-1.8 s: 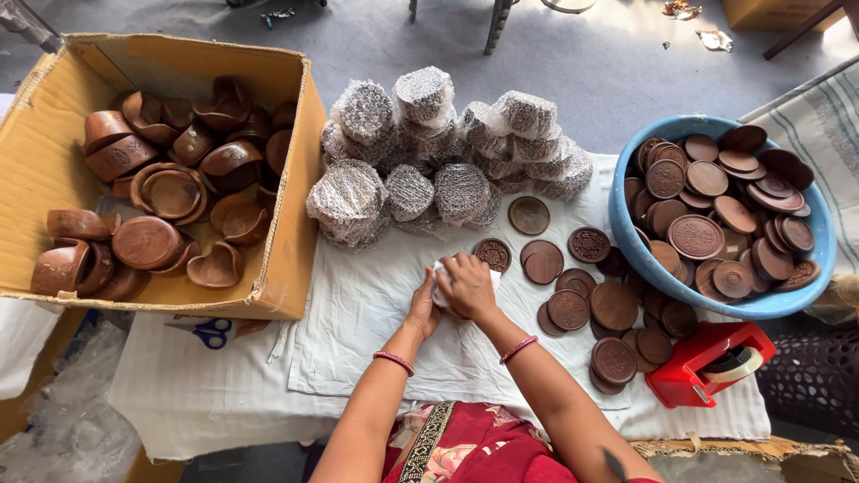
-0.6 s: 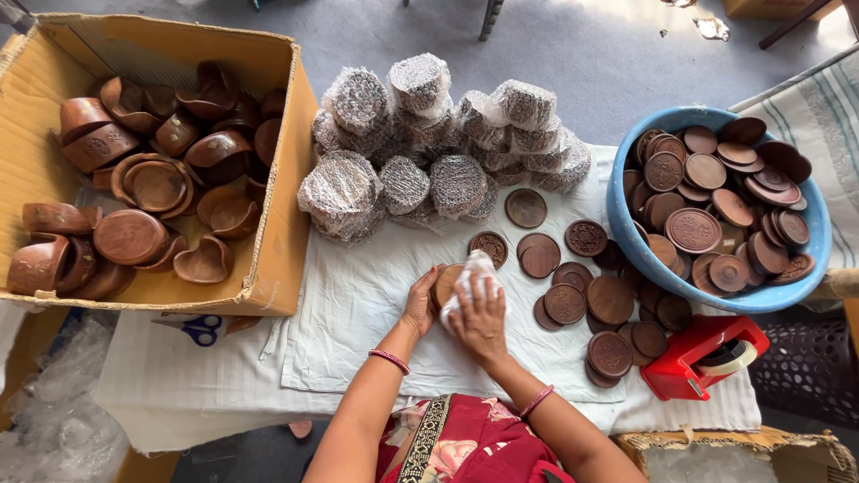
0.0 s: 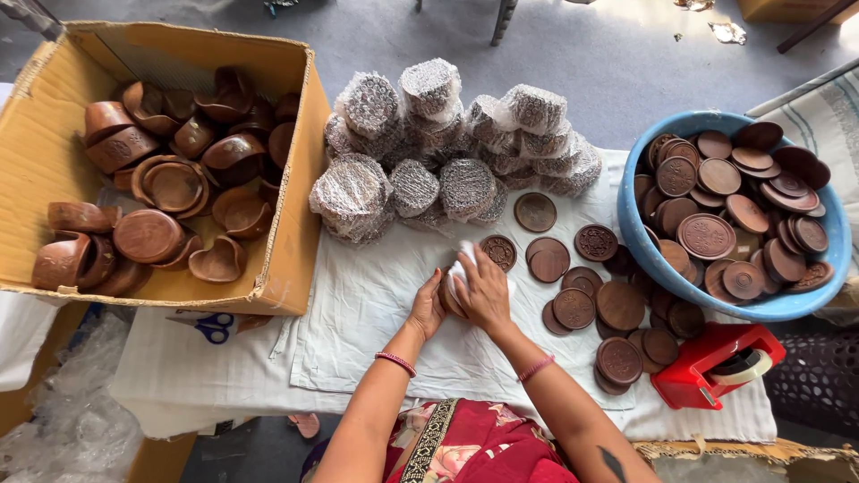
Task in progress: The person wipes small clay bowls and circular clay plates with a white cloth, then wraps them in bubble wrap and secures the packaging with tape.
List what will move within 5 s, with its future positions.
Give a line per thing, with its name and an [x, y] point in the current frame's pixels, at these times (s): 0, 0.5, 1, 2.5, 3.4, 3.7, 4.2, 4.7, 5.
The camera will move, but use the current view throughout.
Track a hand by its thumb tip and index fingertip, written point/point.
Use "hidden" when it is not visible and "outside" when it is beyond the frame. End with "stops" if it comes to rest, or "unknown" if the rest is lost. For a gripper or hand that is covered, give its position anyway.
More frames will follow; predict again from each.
white wiping cloth: [462, 267] [467, 271] [482, 279] [469, 262] [470, 265] [466, 320] [471, 275] [469, 290] [477, 295]
small brown clay bowl: [454, 293] [451, 299] [459, 290] [461, 291] [460, 295] [475, 287] [474, 309] stops
left hand: [436, 268]/[459, 270] [415, 268]/[451, 273] [415, 268]/[454, 267] [440, 270]/[456, 268] [438, 272]/[452, 269] [444, 275]/[454, 270] [459, 313]/[449, 299] [500, 468]/[515, 467] [527, 469]/[534, 466]
right hand: [454, 277]/[463, 252] [440, 296]/[439, 274] [469, 318]/[472, 283] [462, 262]/[469, 250] [452, 271]/[464, 240] [443, 316]/[448, 288] [466, 289]/[473, 273] [469, 299]/[477, 291] [478, 314]/[478, 303]

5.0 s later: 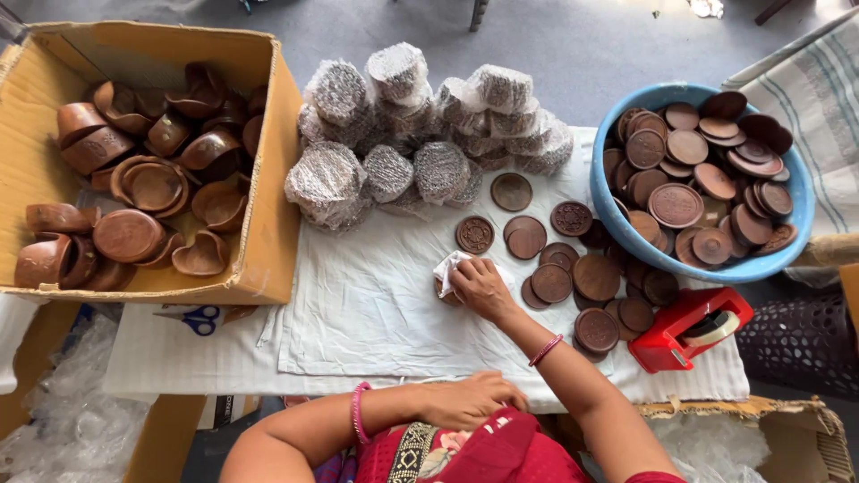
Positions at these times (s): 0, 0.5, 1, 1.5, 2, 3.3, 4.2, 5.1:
white wiping cloth: [451, 268] [445, 257] [446, 256] [444, 258] [442, 261] [493, 268] [430, 243] [429, 245]
small brown clay bowl: [451, 288] [451, 288] [451, 288] [451, 288] [451, 288] [468, 255] [438, 251] [438, 250]
left hand: [502, 429]/[511, 426] [505, 443]/[521, 441] [513, 453]/[535, 447] [521, 453]/[538, 438] [517, 454]/[540, 433] [480, 262]/[455, 231] [414, 232]/[443, 238] [413, 233]/[441, 238]
right hand: [453, 287]/[453, 277] [441, 259]/[448, 256] [444, 260]/[451, 255] [441, 271]/[446, 266] [437, 275]/[444, 267] [506, 244]/[511, 249] [433, 268]/[422, 256] [438, 271]/[419, 256]

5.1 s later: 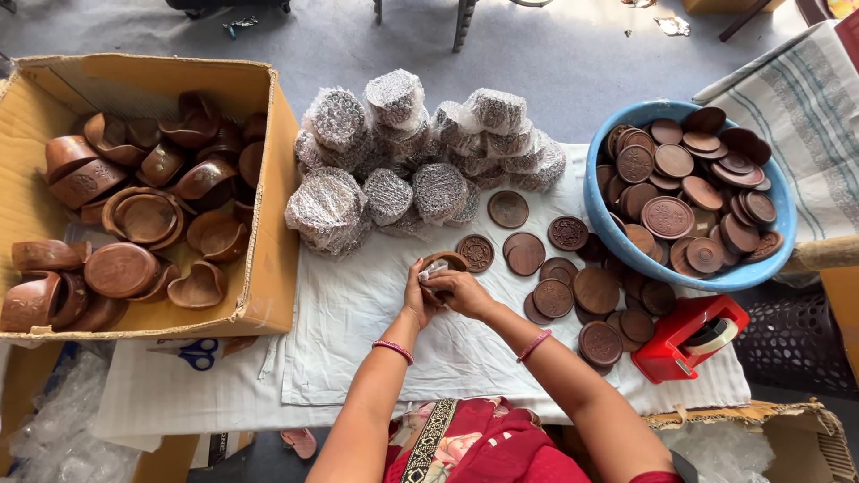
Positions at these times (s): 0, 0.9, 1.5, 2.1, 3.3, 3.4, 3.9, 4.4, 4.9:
white wiping cloth: [434, 271] [453, 276] [475, 272] [464, 266] [443, 280] [449, 286] [493, 248] [469, 227] [484, 215]
small brown clay bowl: [442, 275] [457, 272] [468, 268] [447, 266] [442, 261] [443, 263] [428, 260] [450, 272] [441, 255]
left hand: [416, 259]/[444, 263] [433, 265]/[452, 274] [447, 262]/[466, 254] [419, 244]/[454, 242] [434, 250]/[444, 234] [435, 254]/[438, 232] [411, 245]/[419, 241] [432, 248]/[446, 245] [440, 250]/[448, 246]
right hand: [443, 297]/[424, 283] [449, 283]/[449, 277] [456, 278]/[459, 262] [462, 270]/[469, 253] [433, 306]/[444, 269] [431, 300]/[443, 270] [470, 256]/[485, 243] [464, 237]/[475, 215] [473, 237]/[479, 220]

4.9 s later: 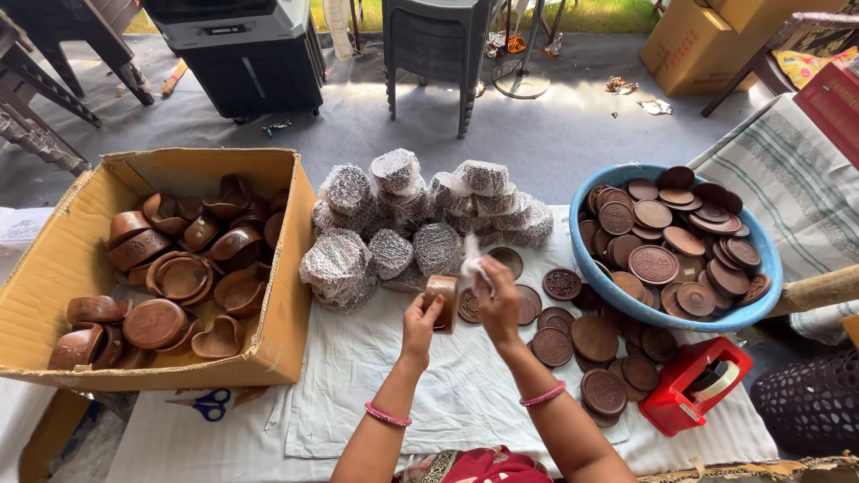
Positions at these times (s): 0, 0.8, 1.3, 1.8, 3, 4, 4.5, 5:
white wiping cloth: [474, 263] [457, 277] [458, 306] [474, 300] [447, 303] [469, 282] [476, 279] [442, 317]
small brown clay bowl: [440, 303] [449, 317] [432, 285] [453, 299] [473, 301] [466, 303] [459, 322] [477, 305]
left hand: [437, 297]/[445, 294] [434, 301]/[455, 311] [392, 283]/[428, 272] [430, 290]/[443, 278] [492, 333]/[481, 313] [488, 330]/[485, 312] [442, 304]/[466, 290] [504, 334]/[485, 322]
right hand: [466, 283]/[470, 268] [441, 307]/[441, 289] [455, 339]/[446, 326] [481, 289]/[482, 266] [487, 293]/[465, 292] [484, 275]/[468, 275] [450, 317]/[448, 293] [496, 295]/[471, 295]

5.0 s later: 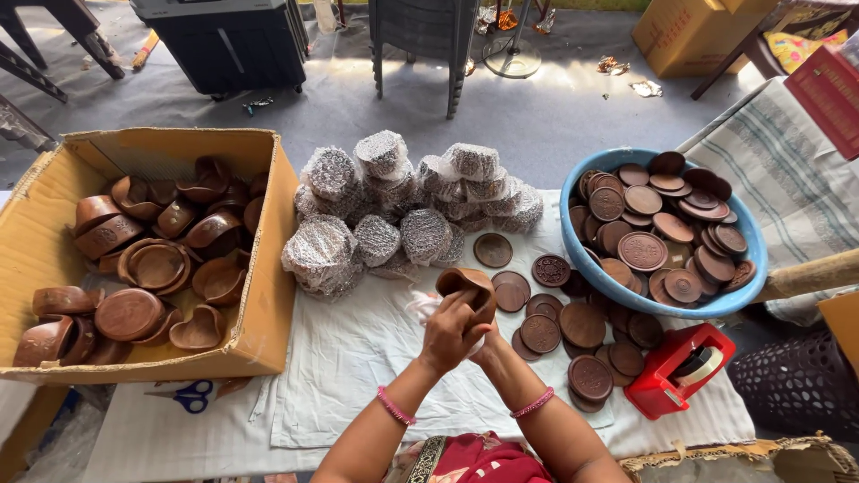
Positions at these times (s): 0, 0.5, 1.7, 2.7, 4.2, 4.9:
white wiping cloth: [429, 307] [453, 298] [456, 311] [478, 314] [500, 307] [465, 323]
small brown clay bowl: [466, 295] [478, 311] [430, 326] [457, 329] [470, 321] [463, 326]
left hand: [492, 326]/[473, 314] [492, 342]/[481, 337] [443, 347]/[408, 293] [455, 341]/[475, 294] [458, 334]/[489, 291] [457, 335]/[483, 296]
right hand: [485, 284]/[459, 285] [492, 282]/[459, 291] [436, 336]/[439, 329] [457, 338]/[455, 315] [475, 325]/[470, 316] [467, 332]/[468, 327]

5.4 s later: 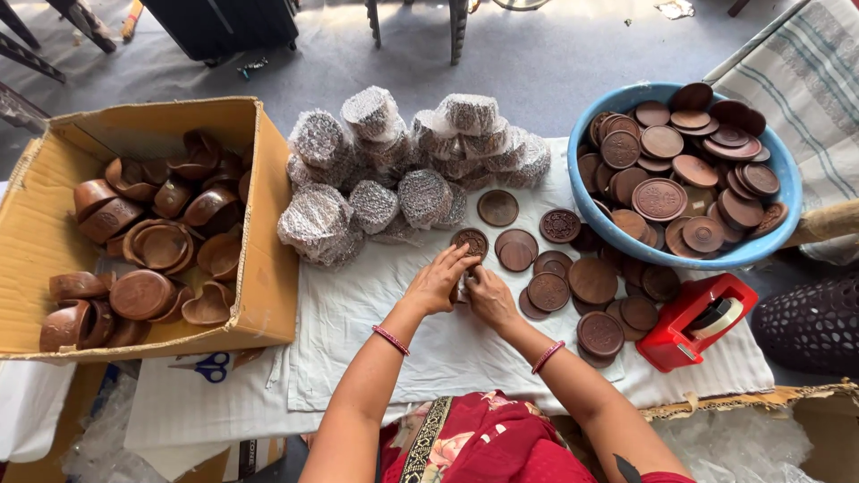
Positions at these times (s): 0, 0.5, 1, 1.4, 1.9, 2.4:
left hand: [451, 306]/[477, 258] [448, 306]/[465, 253] [445, 311]/[455, 256] [445, 313]/[461, 262] stops
right hand: [470, 292]/[468, 282] [467, 285]/[467, 277] [463, 271]/[468, 259] [464, 273]/[475, 262] stops

